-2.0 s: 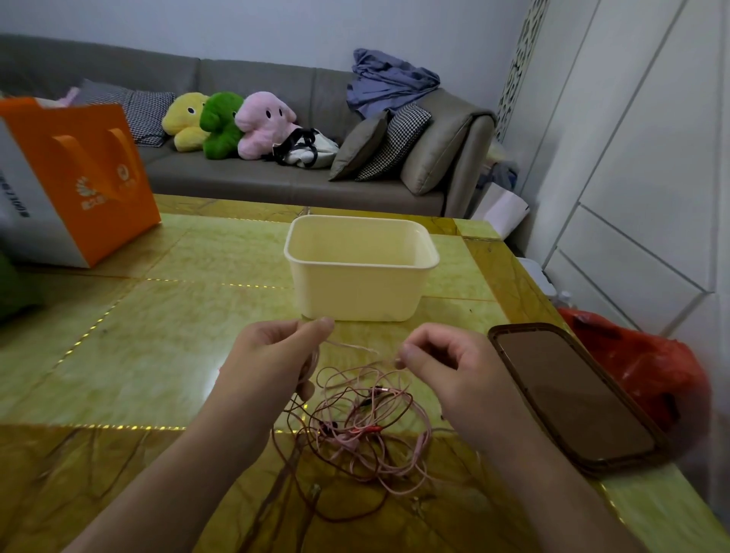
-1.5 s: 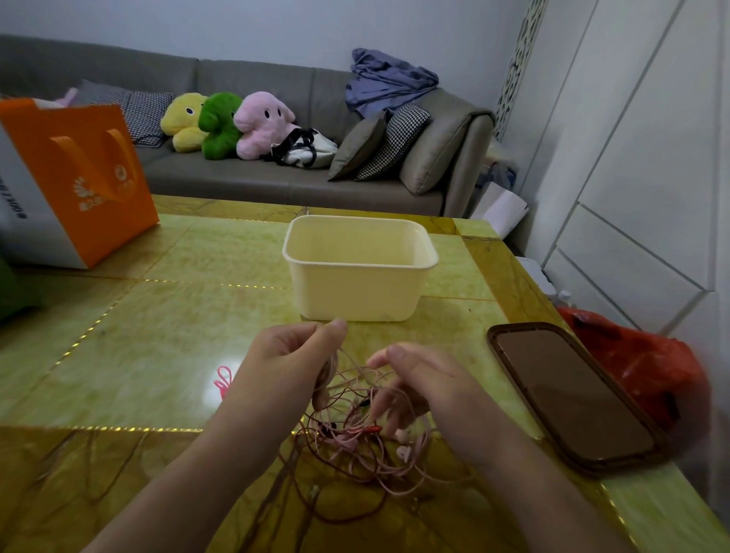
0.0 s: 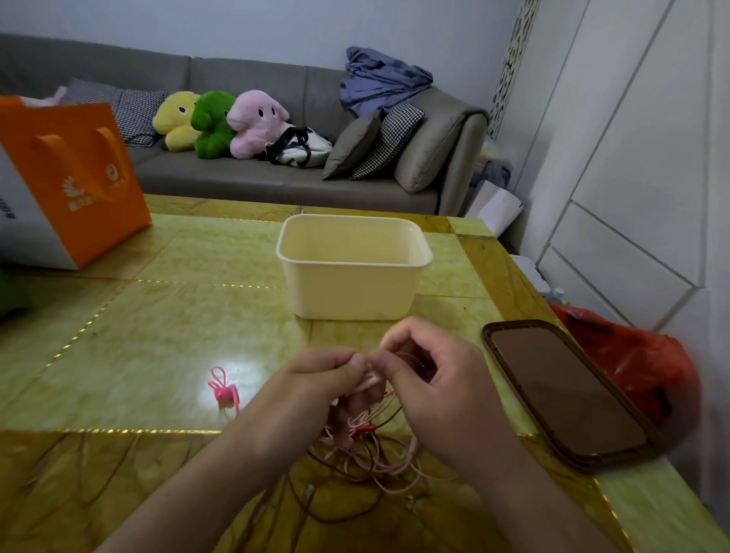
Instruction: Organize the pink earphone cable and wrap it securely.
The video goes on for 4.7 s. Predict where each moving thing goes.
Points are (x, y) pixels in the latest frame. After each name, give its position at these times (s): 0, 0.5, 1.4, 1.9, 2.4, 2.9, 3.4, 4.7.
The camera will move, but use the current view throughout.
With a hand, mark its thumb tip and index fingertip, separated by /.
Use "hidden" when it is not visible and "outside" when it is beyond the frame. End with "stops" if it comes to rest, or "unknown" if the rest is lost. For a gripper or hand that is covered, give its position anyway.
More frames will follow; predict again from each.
pale pink earphones: (365, 382) (352, 352) (359, 346) (361, 369) (357, 353) (318, 345) (216, 320) (228, 320)
bright pink cable tie: (224, 390) (224, 390) (224, 390) (224, 390) (224, 390) (224, 390) (224, 390) (169, 408)
left hand: (367, 360)/(370, 401) (339, 327)/(356, 362) (341, 329)/(375, 338) (355, 350)/(380, 342) (340, 339)/(355, 328) (305, 326)/(317, 316) (204, 307)/(218, 304) (214, 303)/(228, 297)
right hand: (377, 354)/(389, 370) (362, 362)/(340, 358) (376, 344)/(369, 354) (372, 353)/(369, 364) (365, 356)/(354, 368) (355, 368)/(345, 351) (268, 365)/(248, 365) (229, 394)/(224, 390)

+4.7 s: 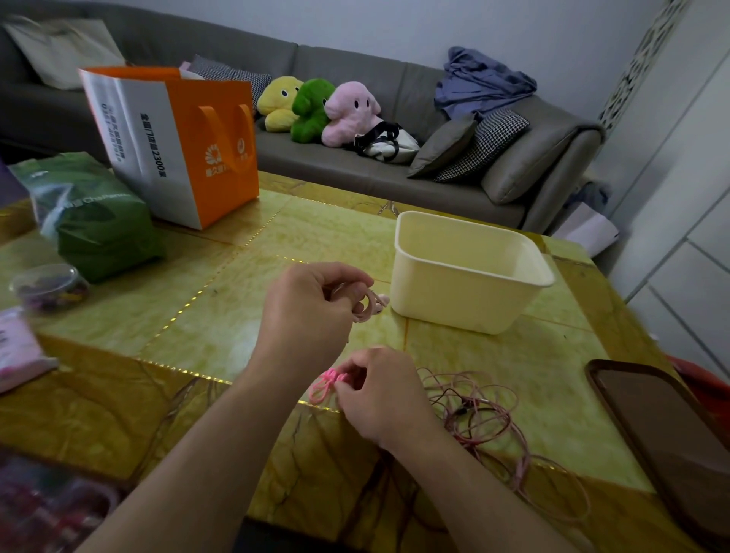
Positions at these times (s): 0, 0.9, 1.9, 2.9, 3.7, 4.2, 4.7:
pale pink earphones: (365, 306) (377, 314) (460, 366) (475, 380) (468, 362) (476, 365) (488, 368)
bright pink cable tie: (328, 381) (342, 390) (532, 366) (554, 375) (547, 368) (547, 364) (569, 400)
left hand: (352, 287)/(372, 284) (364, 297)/(383, 295) (459, 348)/(477, 341) (472, 362)/(491, 343) (472, 351)/(471, 335) (467, 350)/(480, 340) (469, 359)/(490, 354)
right hand: (339, 374)/(333, 369) (344, 389)/(346, 392) (482, 365)/(484, 347) (486, 368)/(486, 330) (515, 359)/(499, 371) (491, 365)/(498, 367) (483, 378)/(497, 386)

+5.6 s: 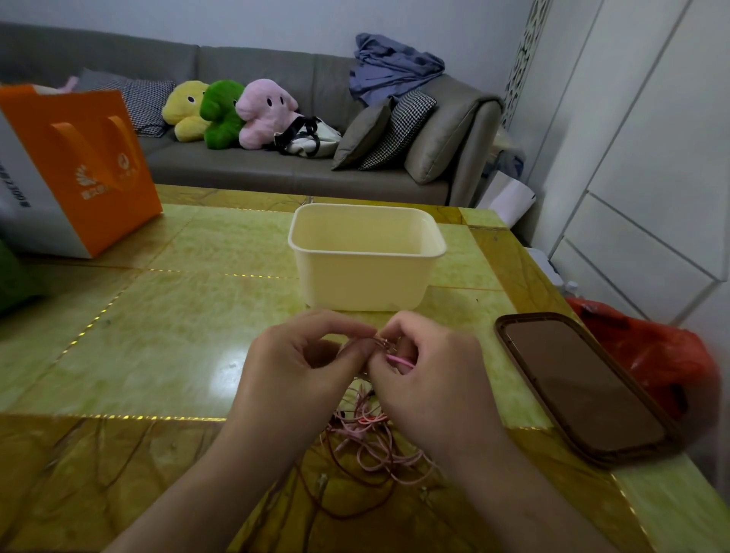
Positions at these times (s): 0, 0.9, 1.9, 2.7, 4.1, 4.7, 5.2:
pale pink earphones: (382, 348) (358, 364) (373, 366) (370, 370) (366, 377) (364, 381) (364, 384)
bright pink cable tie: (397, 359) (378, 340) (372, 339) (361, 344) (366, 344) (367, 343) (372, 348)
left hand: (367, 345)/(375, 333) (349, 343)/(351, 334) (357, 347)/(369, 338) (353, 344)/(361, 338) (357, 351)/(359, 344) (370, 358)/(365, 341) (370, 351)/(370, 344)
right hand: (367, 347)/(383, 356) (379, 343)/(376, 349) (363, 365)/(348, 346) (362, 345)/(354, 352) (374, 344)/(371, 349) (374, 335)/(370, 342) (375, 349)/(378, 348)

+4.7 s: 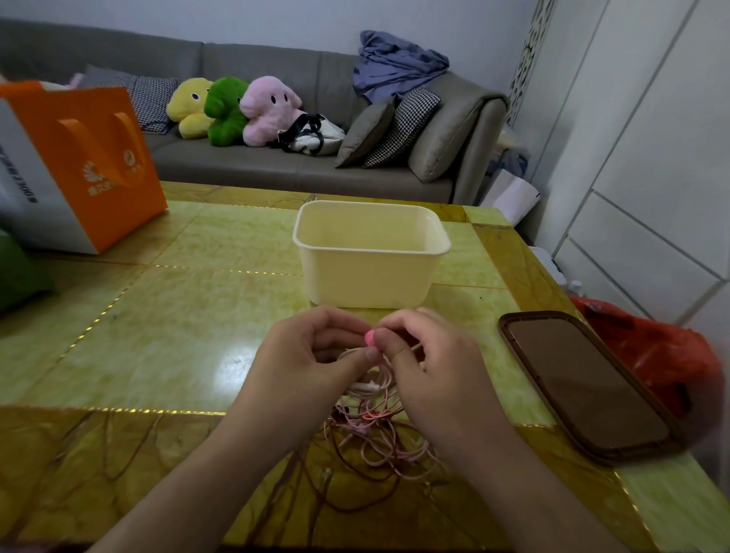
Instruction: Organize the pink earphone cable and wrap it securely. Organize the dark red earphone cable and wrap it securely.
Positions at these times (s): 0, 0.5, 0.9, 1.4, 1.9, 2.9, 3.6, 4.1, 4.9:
pale pink earphones: (368, 376) (368, 379) (411, 327) (429, 320) (411, 265) hidden hidden hidden hidden
bright pink cable tie: (372, 339) (376, 344) (426, 305) (436, 301) (420, 243) hidden hidden hidden hidden
rose pink earphones: (384, 439) (384, 439) (384, 439) (384, 439) (384, 439) (384, 439) (407, 373) (405, 373) (396, 357)
left hand: (375, 353)/(370, 337) (374, 347)/(375, 340) (364, 302)/(364, 266) (339, 286)/(336, 286) (333, 309)/(335, 308) (344, 343)/(354, 342) (409, 338)/(401, 310) (353, 299)/(373, 314) (330, 293)/(348, 307)
right hand: (379, 331)/(374, 337) (380, 345)/(382, 344) (429, 301)/(418, 311) (433, 301)/(411, 306) (417, 238)/(394, 253) (414, 389)/(394, 374) (417, 294)/(415, 294) (443, 305)/(431, 297) (443, 293)/(440, 301)

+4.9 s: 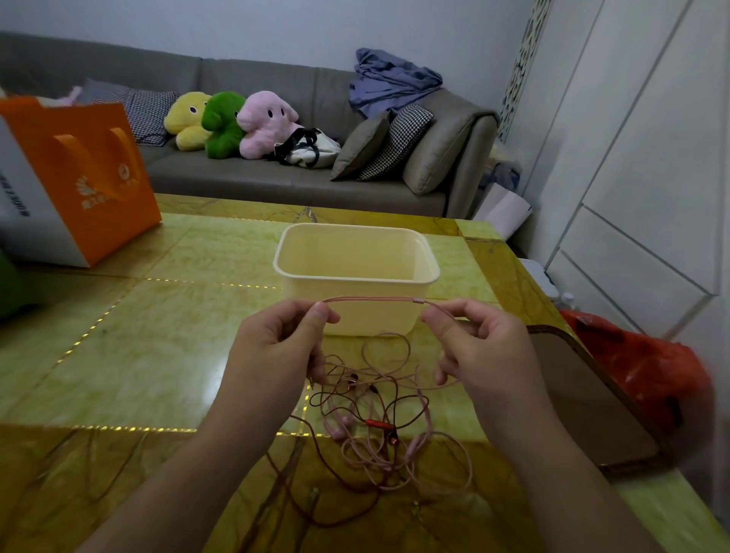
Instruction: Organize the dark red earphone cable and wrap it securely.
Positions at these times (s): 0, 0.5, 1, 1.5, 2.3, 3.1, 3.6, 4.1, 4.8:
rose pink earphones: (382, 376) (380, 307) (371, 306) (368, 313) (347, 306) (412, 413) (371, 387) (368, 315) (369, 338)
left hand: (319, 310)/(336, 324) (291, 299)/(308, 313) (266, 323)/(285, 327) (324, 316)/(345, 331) (225, 299)/(230, 324) (240, 353)/(255, 320) (361, 350)/(360, 372) (258, 317)/(232, 336) (363, 339)/(357, 288)
right hand: (430, 310)/(427, 319) (437, 324)/(433, 321) (489, 296)/(476, 322) (451, 303)/(433, 329) (453, 316)/(444, 333) (477, 305)/(442, 308) (381, 359)/(375, 371) (470, 304)/(466, 310) (393, 352)/(372, 329)

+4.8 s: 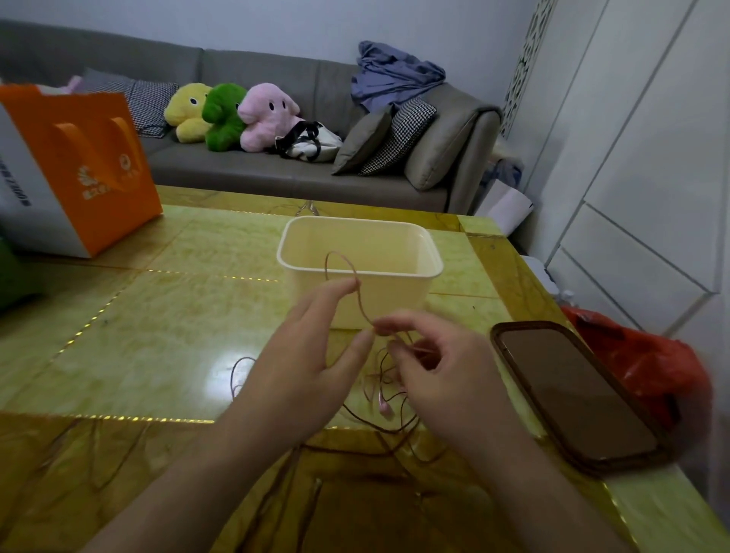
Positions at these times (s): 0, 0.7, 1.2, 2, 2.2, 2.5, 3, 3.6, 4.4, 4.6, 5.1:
rose pink earphones: (374, 331) (367, 336) (381, 353) (370, 353) (372, 353) (362, 375) (405, 367) (435, 360) (345, 378) stops
dark red earphones: (382, 422) (382, 422) (382, 422) (382, 422) (382, 422) (420, 407) (400, 359) (356, 373) (334, 396) (336, 386) (362, 346)
left hand: (368, 332)/(362, 280) (287, 292)/(301, 292) (270, 302)/(289, 307) (265, 307)/(282, 310) (297, 327)/(299, 329) (404, 439)/(393, 409) (341, 351)/(336, 374) (238, 287)/(222, 321) (260, 286)/(257, 308) (228, 287)/(215, 306) (227, 304)/(231, 318)
right hand: (397, 344)/(377, 322) (422, 333)/(421, 338) (551, 284)/(480, 312) (469, 323)/(464, 322) (470, 338)/(506, 308) (446, 355)/(432, 355) (453, 345)/(445, 353) (495, 340)/(483, 350) (366, 413)/(341, 365) (410, 376)/(398, 387) (493, 301)/(486, 333)

